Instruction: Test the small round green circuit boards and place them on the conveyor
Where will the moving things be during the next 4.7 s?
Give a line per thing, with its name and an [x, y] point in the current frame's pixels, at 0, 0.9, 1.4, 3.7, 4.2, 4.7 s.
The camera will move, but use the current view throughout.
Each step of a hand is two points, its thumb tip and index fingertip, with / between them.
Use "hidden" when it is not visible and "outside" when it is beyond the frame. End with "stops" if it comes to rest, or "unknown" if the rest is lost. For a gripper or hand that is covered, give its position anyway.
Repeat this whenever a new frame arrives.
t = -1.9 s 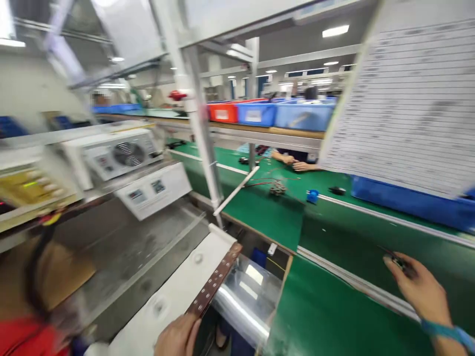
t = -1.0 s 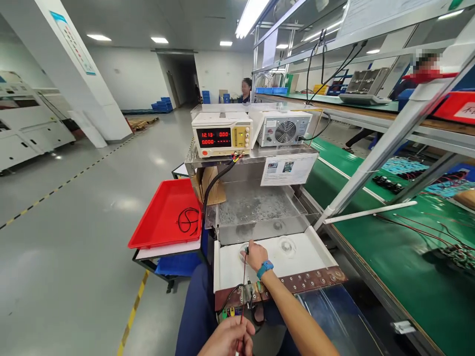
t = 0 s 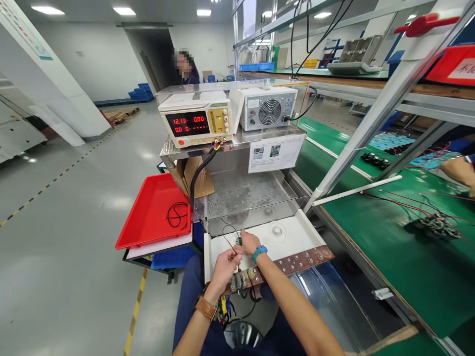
round green circuit board with wires: [240, 240] [240, 240] [240, 240] [435, 232] hidden hidden
left hand: [245, 254]/[242, 255] [253, 259]/[249, 262] [253, 261]/[248, 263] unknown
right hand: [235, 246]/[241, 237] [236, 244]/[240, 237] [236, 244]/[240, 237] [424, 234]/[432, 233] unknown

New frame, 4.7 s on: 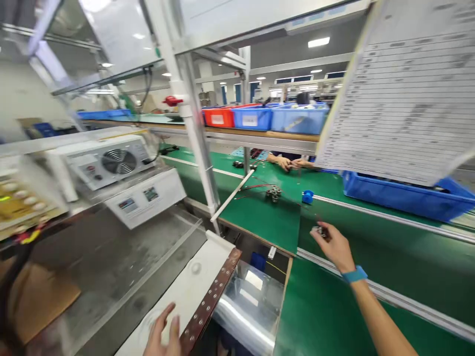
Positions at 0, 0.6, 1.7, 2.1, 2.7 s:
round green circuit board with wires: [321, 232] [149, 325] [134, 343] [140, 338] [142, 338]
left hand: [176, 314]/[176, 304] outside outside outside [161, 349]/[160, 353]
right hand: [314, 232]/[318, 224] [151, 331]/[155, 319] [147, 347]/[151, 330] [147, 343]/[152, 328] [147, 342]/[151, 326]

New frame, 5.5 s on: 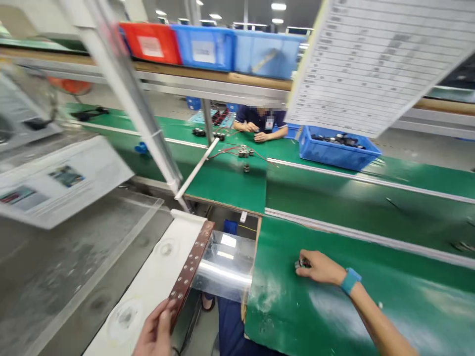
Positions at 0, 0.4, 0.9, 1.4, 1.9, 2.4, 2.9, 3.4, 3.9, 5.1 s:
round green circuit board with wires: [301, 264] [133, 303] [97, 350] [96, 349] [105, 344] [111, 336] [110, 337] [112, 340] [110, 340] [247, 168]
right hand: [299, 272]/[302, 269] [129, 317]/[133, 307] [122, 327]/[101, 344] [126, 320]/[111, 328] [129, 326]/[111, 333] [128, 329]/[113, 331] [127, 327]/[112, 332] [129, 327]/[112, 335] [127, 331]/[111, 333] [246, 171]/[248, 165]

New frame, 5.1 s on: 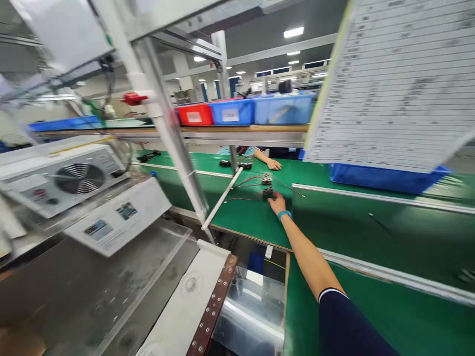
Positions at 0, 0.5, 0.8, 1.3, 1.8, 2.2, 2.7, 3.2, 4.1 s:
round green circuit board with wires: hidden hidden [415, 248] [195, 341] outside outside outside outside outside
right hand: [269, 199]/[271, 192] [433, 258]/[457, 255] [403, 246]/[412, 243] outside/[181, 347] outside outside outside outside outside

